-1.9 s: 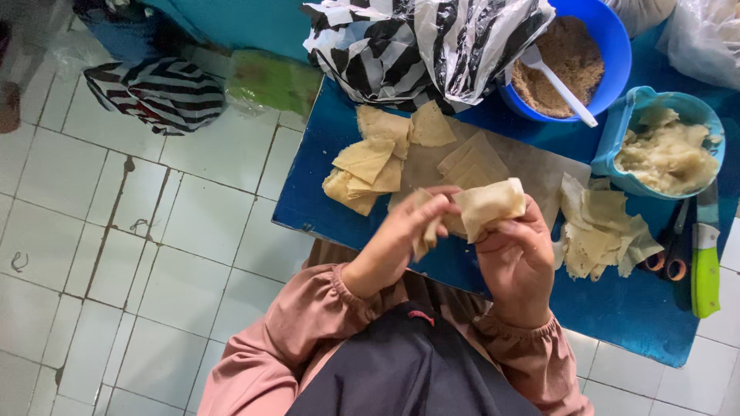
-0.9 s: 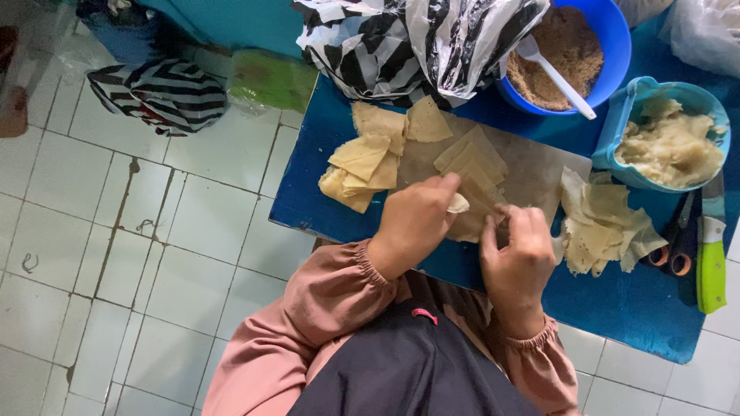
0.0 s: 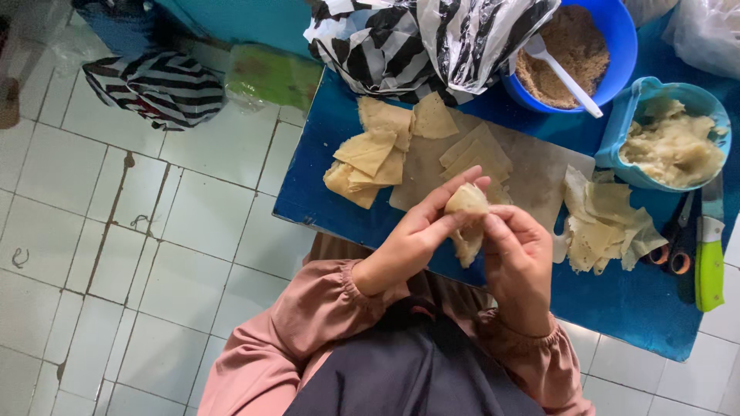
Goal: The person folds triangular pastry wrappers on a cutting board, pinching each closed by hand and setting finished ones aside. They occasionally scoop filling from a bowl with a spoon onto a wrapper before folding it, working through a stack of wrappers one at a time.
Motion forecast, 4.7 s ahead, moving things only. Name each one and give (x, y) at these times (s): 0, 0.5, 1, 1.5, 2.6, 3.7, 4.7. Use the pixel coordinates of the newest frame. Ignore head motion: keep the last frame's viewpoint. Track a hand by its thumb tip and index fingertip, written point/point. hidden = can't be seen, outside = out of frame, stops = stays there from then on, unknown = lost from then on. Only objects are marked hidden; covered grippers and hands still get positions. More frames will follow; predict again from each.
triangular pastry wrapper: (466, 201) (406, 159) (428, 195) (465, 264) hidden (482, 228) (476, 220)
torn pastry wrapper: (467, 239) (502, 223) (594, 213) (603, 220) (603, 220) (603, 220) hidden
left hand: (461, 216)/(480, 172) (397, 162)/(403, 135) (422, 188)/(438, 178) (464, 244)/(477, 208) (455, 228)/(458, 203) (473, 242)/(479, 217) (440, 220)/(442, 209)
right hand: (494, 219)/(478, 213) (545, 225)/(530, 211) (602, 216)/(622, 206) (487, 269)/(472, 248) (478, 220)/(479, 199) (489, 234)/(492, 208) (604, 188)/(640, 166)

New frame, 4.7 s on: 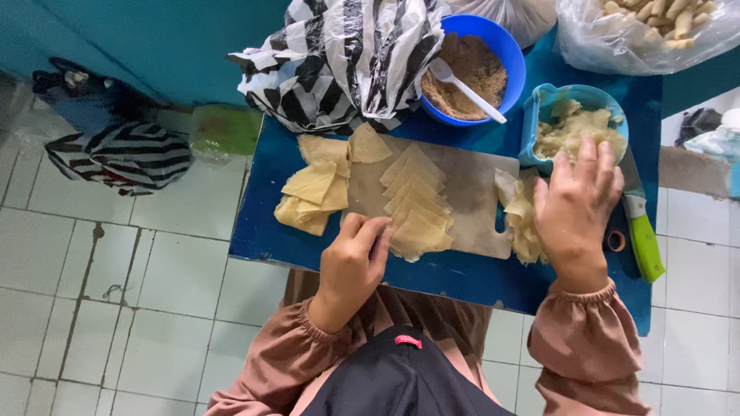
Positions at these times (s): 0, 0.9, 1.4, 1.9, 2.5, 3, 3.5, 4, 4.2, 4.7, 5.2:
left hand: (388, 232)/(388, 220) (387, 226)/(385, 216) (397, 247)/(404, 230) (398, 246)/(403, 228) (397, 245)/(402, 227) (393, 229)/(400, 210) (397, 212)/(396, 177) stops
right hand: (536, 182)/(560, 157) (537, 165)/(540, 156) (465, 240)/(416, 217) (463, 225)/(441, 199) (473, 194)/(413, 190) (460, 192)/(407, 176) (463, 192)/(420, 167) (437, 196)/(414, 160) (457, 184)/(429, 147) (450, 182)/(416, 146) (517, 188)/(503, 146)

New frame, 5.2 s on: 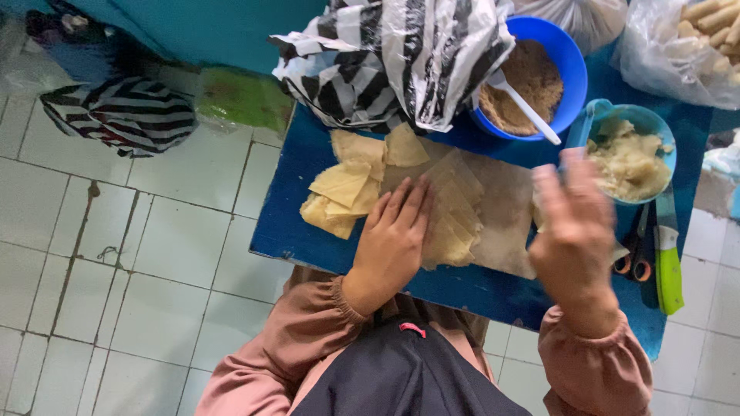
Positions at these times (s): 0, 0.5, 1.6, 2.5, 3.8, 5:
white plastic spoon: (523, 105) (523, 105) (523, 105) (527, 81) (552, 251) (531, 74)
triangular pastry wrapper: (449, 242) (449, 242) (449, 242) (506, 253) stops
left hand: (425, 223)/(428, 188) (423, 226)/(427, 191) (413, 222)/(423, 200) (472, 251)/(472, 247) (467, 242)/(474, 213) (483, 254)/(481, 243)
right hand: (552, 211)/(546, 167) (535, 243)/(544, 213) (527, 251)/(554, 214) (543, 79)/(542, 71) (606, 265)/(585, 256) (570, 86)/(582, 79)

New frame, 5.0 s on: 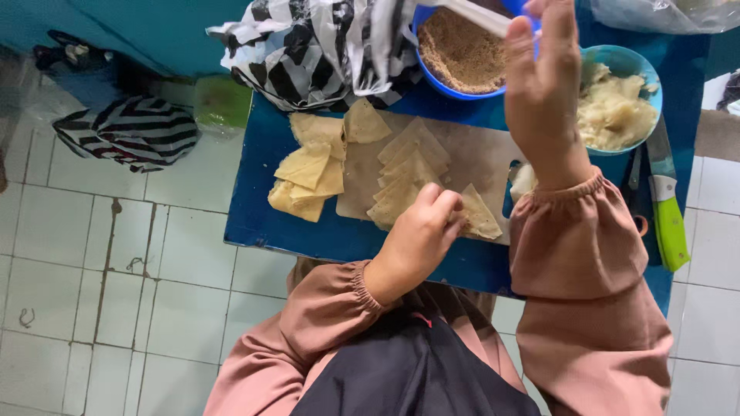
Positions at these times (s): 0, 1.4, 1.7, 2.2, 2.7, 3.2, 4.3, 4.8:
white plastic spoon: (480, 16) (459, 43) stops
left hand: (463, 220)/(458, 209) (462, 226)/(463, 218) (440, 234)/(455, 227) (443, 230)/(450, 224) (457, 217)/(450, 209) (453, 215)/(450, 213) (459, 194)/(457, 180) (457, 213)/(464, 204)
right hand: (522, 21)/(532, 10) (484, 238)/(484, 218) (463, 239)/(466, 225) (484, 235)/(475, 222) (474, 227)/(475, 217) (475, 219)/(478, 214) (471, 226)/(478, 209) (478, 219)/(481, 206)

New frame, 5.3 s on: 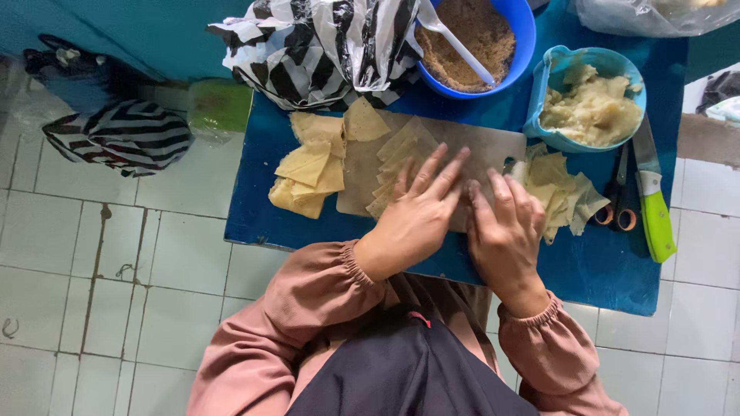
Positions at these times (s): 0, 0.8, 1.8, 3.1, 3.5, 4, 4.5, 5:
white plastic spoon: (453, 42) (453, 42) (453, 42) (492, 41) (534, 159) (497, 216) (492, 111) (473, 56)
triangular pastry wrapper: (382, 200) (382, 200) (470, 192) (468, 190) (469, 192) (472, 187) (469, 187) (467, 179)
left hand: (446, 206)/(463, 169) (388, 176)/(386, 166) (391, 197)/(404, 171) (454, 202)/(456, 195) (449, 202)/(455, 171) (453, 201)/(461, 165) (458, 203)/(450, 136) (458, 208)/(467, 187)
right hand: (472, 211)/(474, 182) (679, 3)/outside (507, 235)/(497, 205) (525, 35)/(519, 33) (576, 170)/(565, 164) (527, 248)/(520, 231) (528, 116)/(528, 112) (527, 130)/(534, 132)

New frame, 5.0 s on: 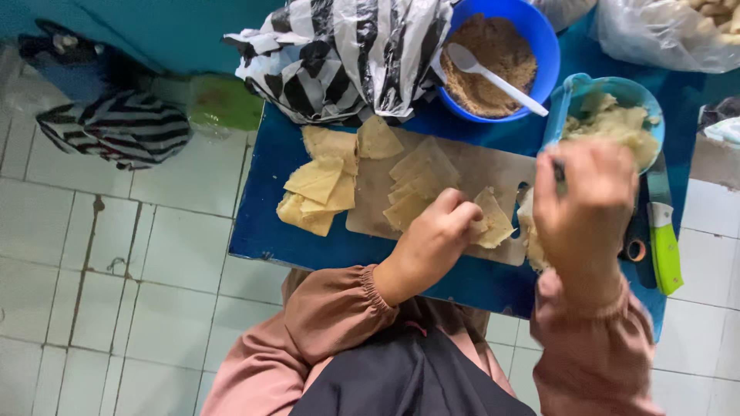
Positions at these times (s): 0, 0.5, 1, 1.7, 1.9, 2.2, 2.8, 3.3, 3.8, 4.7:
triangular pastry wrapper: (490, 220) (486, 219) (488, 220) (486, 220) (486, 220) (485, 217) (484, 211) (485, 217) (482, 216) (475, 209)
left hand: (468, 231)/(478, 211) (476, 233)/(474, 222) (476, 233)/(478, 218) (471, 233)/(482, 212) (465, 235)/(475, 226) (471, 243)/(469, 235) (461, 228)/(465, 223) (469, 216)/(474, 208) (463, 221)/(466, 215) (443, 218)/(451, 188)
right hand: (544, 160)/(551, 163) (510, 223)/(513, 226) (508, 232)/(515, 233) (499, 230)/(512, 215) (499, 240)/(505, 226) (490, 238)/(494, 227) (486, 232)/(492, 224) (486, 223)/(490, 216) (485, 232)/(494, 218) (475, 226)/(487, 192)

